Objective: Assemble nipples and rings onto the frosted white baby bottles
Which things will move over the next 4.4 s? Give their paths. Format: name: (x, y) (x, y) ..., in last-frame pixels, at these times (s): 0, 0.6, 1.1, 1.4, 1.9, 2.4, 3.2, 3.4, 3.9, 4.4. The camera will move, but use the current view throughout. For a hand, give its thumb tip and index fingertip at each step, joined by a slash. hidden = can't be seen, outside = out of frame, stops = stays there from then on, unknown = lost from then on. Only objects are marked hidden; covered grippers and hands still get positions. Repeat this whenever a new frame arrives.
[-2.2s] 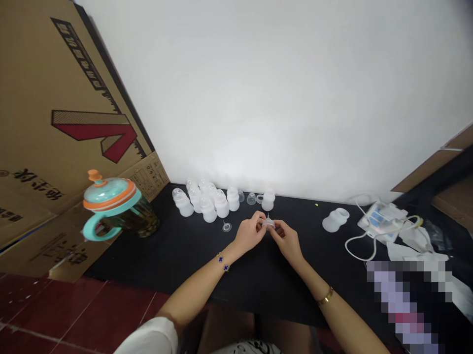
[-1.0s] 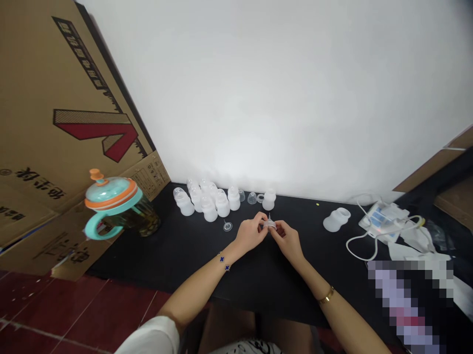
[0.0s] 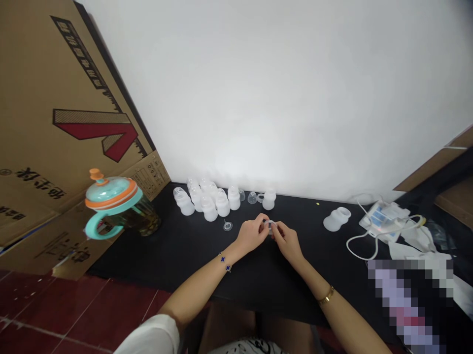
right hand: (272, 225)/(271, 233) (270, 226)/(272, 237) (270, 227)/(274, 238) (272, 225)/(276, 239) (272, 225)/(274, 237) (272, 227)/(273, 235) (263, 237)/(263, 228) (263, 235)/(264, 228) (271, 224)/(268, 221) (276, 224)/(272, 219)

